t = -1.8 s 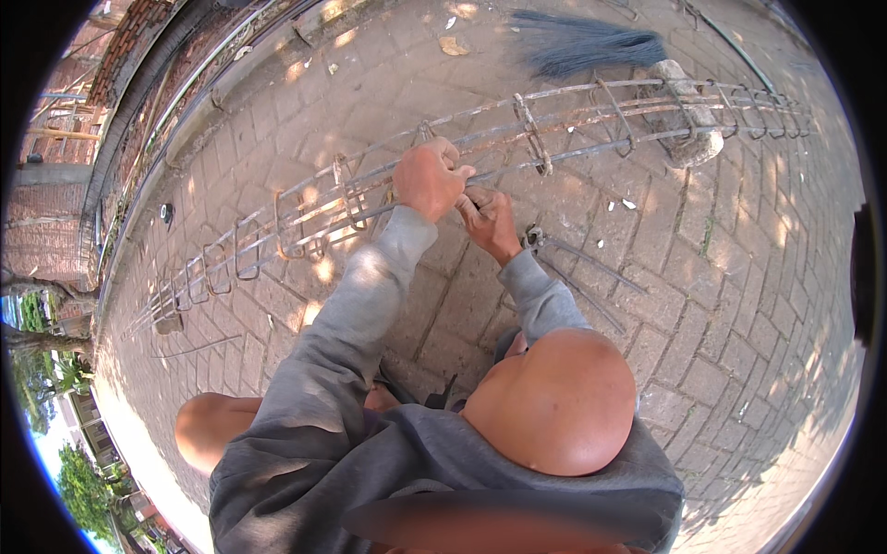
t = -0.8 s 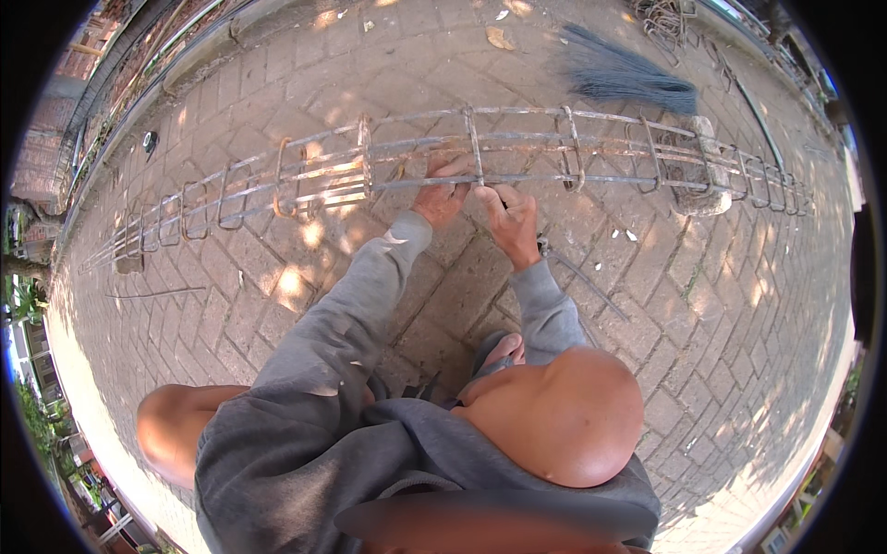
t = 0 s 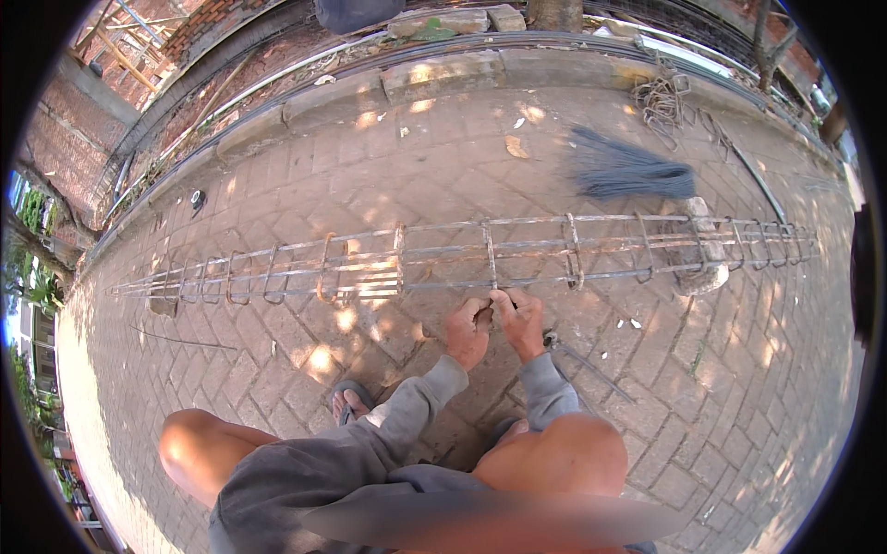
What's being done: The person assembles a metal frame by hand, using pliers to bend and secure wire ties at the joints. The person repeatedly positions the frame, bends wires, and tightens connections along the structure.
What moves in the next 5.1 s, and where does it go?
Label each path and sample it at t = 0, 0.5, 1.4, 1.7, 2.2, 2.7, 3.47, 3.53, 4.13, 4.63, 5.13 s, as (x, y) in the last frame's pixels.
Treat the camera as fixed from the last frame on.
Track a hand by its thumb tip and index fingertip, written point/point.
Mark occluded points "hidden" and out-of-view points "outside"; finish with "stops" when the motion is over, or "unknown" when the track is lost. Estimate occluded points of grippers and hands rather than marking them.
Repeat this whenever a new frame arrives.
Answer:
long steel pincer pliers: (560, 357) (560, 357) (560, 357) (560, 357) (560, 357) (560, 357) (559, 356) (556, 354) (535, 332) (523, 346) (520, 361)
left hand: (485, 308)/(488, 305) (496, 304)/(504, 305) (487, 319)/(495, 323) (494, 314)/(500, 325) (480, 294)/(469, 267) (504, 295)/(481, 282) (504, 300)/(489, 289) (505, 298)/(490, 287) (495, 293)/(493, 282) stops
right hand: (495, 292)/(496, 296) (505, 299)/(505, 298) (515, 299)/(515, 293) (501, 307)/(508, 303) (497, 303)/(487, 313) (577, 395)/(600, 364) (576, 402)/(581, 381) (572, 390)/(582, 362) (578, 367)/(582, 337) (536, 398)/(555, 375) (539, 395)/(535, 380)

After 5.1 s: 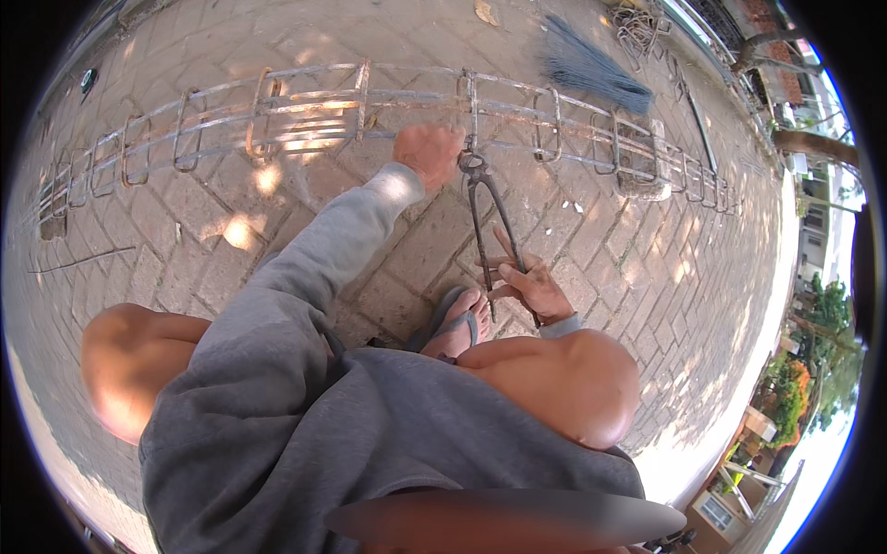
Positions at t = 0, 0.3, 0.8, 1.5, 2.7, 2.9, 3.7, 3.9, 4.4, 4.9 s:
long steel pincer pliers: (493, 229) (487, 219) (508, 234) (537, 164) (525, 224) (503, 215) (497, 214) (511, 217) (544, 176) (518, 212)
right hand: (501, 266)/(489, 249) (494, 265)/(498, 238) (505, 261)/(504, 248) (581, 206)/(557, 165) (535, 260)/(533, 261) (513, 258)/(515, 253) (513, 267)/(523, 234) (532, 276)/(541, 208) (607, 217)/(590, 188) (550, 275)/(543, 263)

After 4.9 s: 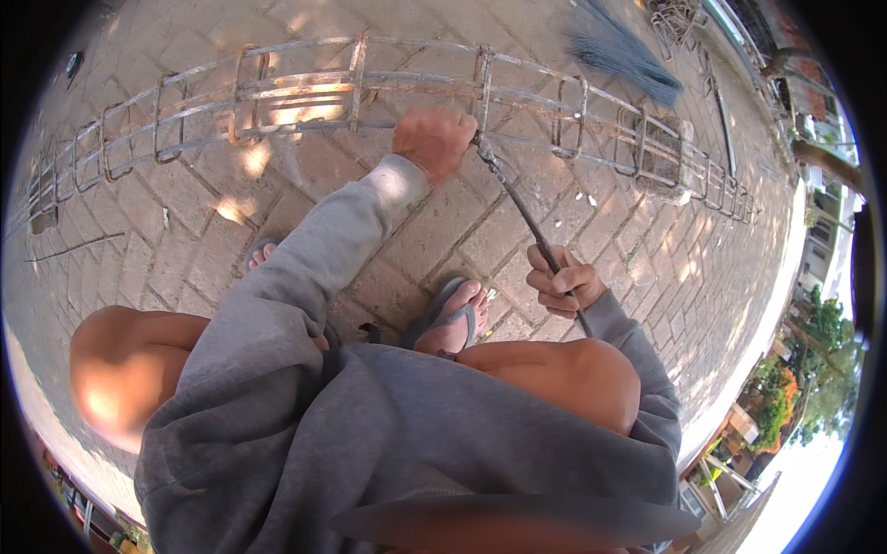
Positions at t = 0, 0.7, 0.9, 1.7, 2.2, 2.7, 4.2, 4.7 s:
long steel pincer pliers: (529, 222) (537, 215) (543, 214) (555, 199) (562, 185) (527, 228) (475, 226) (468, 209)
short thin tie wire: (478, 138) (482, 143) (479, 146) (478, 140) (481, 142) (479, 143) (459, 131) (450, 125)
left hand: (466, 140)/(458, 134) (467, 141)/(462, 132) (461, 139)/(460, 135) (460, 146)/(455, 135) (472, 146)/(464, 134) (466, 142)/(458, 132) (449, 131)/(437, 114) (444, 133)/(434, 116)
right hand: (556, 289)/(550, 271) (567, 272)/(584, 272) (580, 269)/(600, 272) (607, 239)/(629, 247) (628, 220)/(651, 235) (542, 282)/(549, 296) (469, 306)/(470, 285) (469, 270)/(467, 277)

